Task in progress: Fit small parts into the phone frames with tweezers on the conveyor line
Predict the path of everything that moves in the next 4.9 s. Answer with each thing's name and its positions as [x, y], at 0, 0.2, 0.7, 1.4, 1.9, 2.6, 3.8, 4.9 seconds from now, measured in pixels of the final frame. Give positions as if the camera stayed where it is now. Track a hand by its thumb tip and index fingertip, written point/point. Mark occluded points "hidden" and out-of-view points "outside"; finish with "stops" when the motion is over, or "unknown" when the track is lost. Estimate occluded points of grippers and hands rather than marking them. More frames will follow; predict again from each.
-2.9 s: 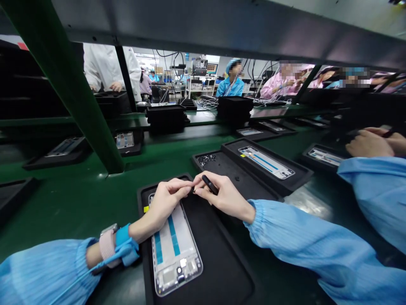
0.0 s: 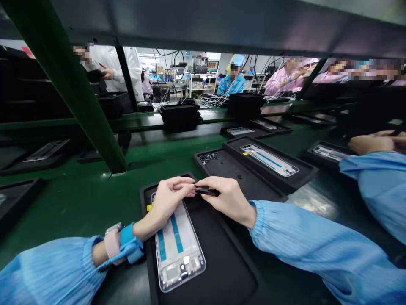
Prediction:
black tweezers: [207, 191] [212, 183] [210, 185] [176, 185] [175, 193] [172, 196] [168, 207] [183, 173]
small black part: [195, 186] [196, 185] [196, 190] [164, 198] [163, 205] [163, 206] hidden hidden
left hand: [198, 186]/[195, 183] [199, 187]/[197, 183] [194, 193]/[197, 198] [155, 205]/[164, 195] [155, 207]/[162, 195] [155, 207]/[162, 199] [157, 208]/[165, 206] [159, 206]/[159, 218]
right hand: [203, 192]/[194, 188] [201, 186]/[197, 188] [198, 191]/[199, 194] [167, 194]/[167, 197] [170, 201]/[170, 204] [170, 202]/[171, 204] [170, 207]/[168, 207] [170, 170]/[172, 187]

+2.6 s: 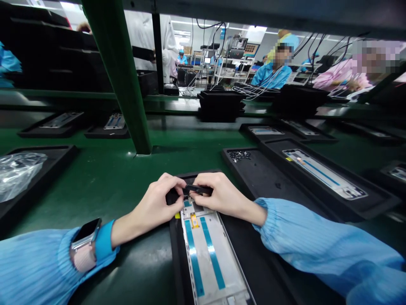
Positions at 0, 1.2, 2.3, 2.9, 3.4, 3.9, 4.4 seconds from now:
black tweezers: [198, 189] [193, 199] [218, 167] [203, 173] stops
left hand: [179, 196]/[187, 190] [182, 198]/[190, 198] [185, 197]/[183, 209] [182, 192]/[177, 206] stops
right hand: [195, 194]/[197, 197] [195, 200]/[193, 200] [204, 160]/[201, 179] [191, 182]/[195, 184] stops

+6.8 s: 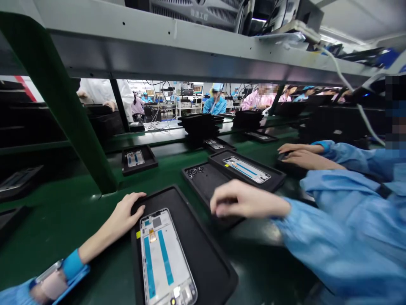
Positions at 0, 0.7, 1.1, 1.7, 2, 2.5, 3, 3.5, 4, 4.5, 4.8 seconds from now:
black tweezers: [225, 202] [207, 166] [206, 168] [200, 186] [196, 199] [213, 169] [211, 171] [199, 188] [195, 192] [196, 197] [196, 208]
small black part: hidden hidden hidden [187, 199] [181, 205] [184, 208] [183, 206] [183, 204] stops
left hand: [146, 203]/[147, 196] [150, 206]/[156, 199] [151, 207]/[156, 199] [175, 203]/[178, 202] [181, 202]/[181, 209] [183, 204]/[183, 213] [183, 201]/[185, 210] [181, 202]/[185, 209] [181, 206]/[185, 213] [182, 202]/[185, 211] [180, 199]/[184, 207]
right hand: [214, 199]/[211, 198] [202, 169]/[203, 172] [202, 169]/[204, 172] [187, 189]/[190, 198] [180, 202]/[183, 206] [208, 173]/[209, 175] [210, 174]/[210, 176] [185, 198]/[186, 201] [183, 204]/[186, 207] [184, 201]/[183, 202] [186, 203]/[178, 204]

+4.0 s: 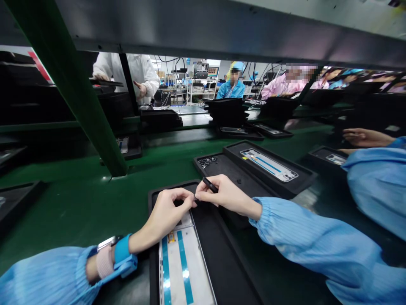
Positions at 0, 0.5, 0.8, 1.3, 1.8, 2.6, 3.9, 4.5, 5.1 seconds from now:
black tweezers: [210, 185] [211, 191] [211, 203] [214, 186] [206, 187] [182, 209] [178, 215] [179, 202] [177, 196]
small black part: [195, 198] [194, 197] [192, 197] [194, 198] [192, 193] [169, 217] hidden hidden hidden
left hand: [193, 198]/[198, 205] [196, 194]/[198, 203] [193, 191]/[197, 200] [194, 197]/[196, 199] [178, 195]/[183, 194] [162, 222]/[169, 206] [163, 224]/[168, 229] [166, 223]/[170, 226] [167, 223]/[171, 227]
right hand: [195, 196]/[199, 199] [197, 193]/[196, 194] [200, 196]/[191, 196] [195, 195]/[196, 196] [197, 195]/[195, 198] [177, 215]/[173, 217] [177, 218]/[175, 219] [176, 213]/[176, 217] [173, 211]/[173, 214]

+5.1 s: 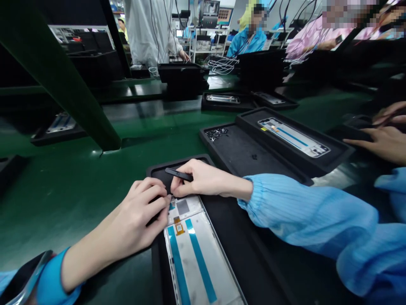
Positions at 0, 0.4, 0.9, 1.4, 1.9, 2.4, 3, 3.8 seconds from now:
black tweezers: [179, 175] [197, 164] [186, 169] [185, 170] [177, 189] [188, 169] [189, 172] [186, 172]
left hand: [168, 205]/[173, 209] [166, 207]/[170, 210] [163, 195]/[163, 211] [162, 196]/[162, 212] [163, 195]/[164, 210] [164, 198]/[171, 198] [165, 199]/[170, 199] [164, 199]/[169, 201]
right hand: [175, 191]/[175, 194] [183, 149]/[182, 177] [171, 181]/[174, 181] [170, 184]/[173, 184] [166, 197]/[168, 199] [173, 184]/[176, 184] [173, 186]/[176, 186] [172, 186]/[175, 188]

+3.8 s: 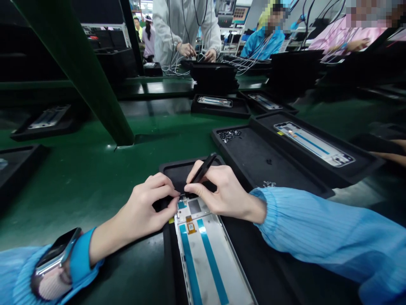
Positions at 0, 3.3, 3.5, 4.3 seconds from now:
black tweezers: [201, 172] hidden hidden [248, 124]
black tray with phone frame: [218, 104] [199, 105] [189, 154] [213, 233]
left hand: [176, 197]/[181, 200] [147, 130]/[153, 135] [119, 136]/[138, 143] [177, 197]/[163, 191]
right hand: [186, 184]/[189, 187] [229, 106]/[227, 112] [247, 146]/[250, 145] [245, 134]/[243, 136]

